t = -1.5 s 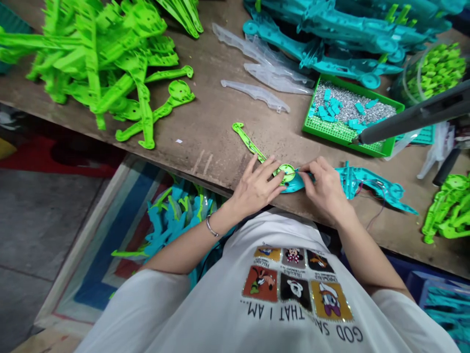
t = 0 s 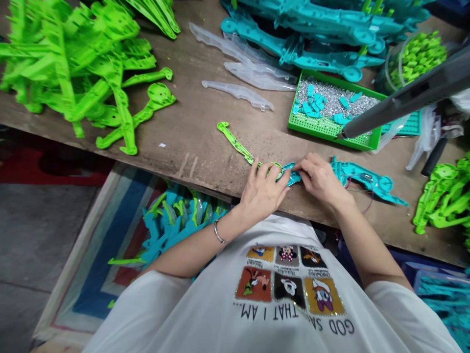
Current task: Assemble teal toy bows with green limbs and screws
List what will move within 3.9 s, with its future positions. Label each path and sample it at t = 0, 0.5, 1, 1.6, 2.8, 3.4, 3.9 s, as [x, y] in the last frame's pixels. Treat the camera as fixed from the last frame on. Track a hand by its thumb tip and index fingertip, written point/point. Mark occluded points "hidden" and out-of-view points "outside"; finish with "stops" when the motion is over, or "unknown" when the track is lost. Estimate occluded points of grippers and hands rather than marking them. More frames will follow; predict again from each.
clear plastic limb cover: [239, 92] [239, 92] [239, 92] [239, 92] [241, 180] [241, 161] [245, 162]
left hand: [287, 188]/[291, 170] [286, 189]/[291, 171] [286, 189]/[291, 170] [295, 194]/[297, 176] [218, 177]/[213, 155] [247, 160]/[229, 146] [252, 163]/[221, 137]
right hand: [301, 170]/[293, 173] [307, 170]/[295, 172] [318, 170]/[312, 169] [324, 174]/[316, 174] [266, 201]/[255, 181] [289, 167]/[285, 156] [279, 169]/[274, 161]

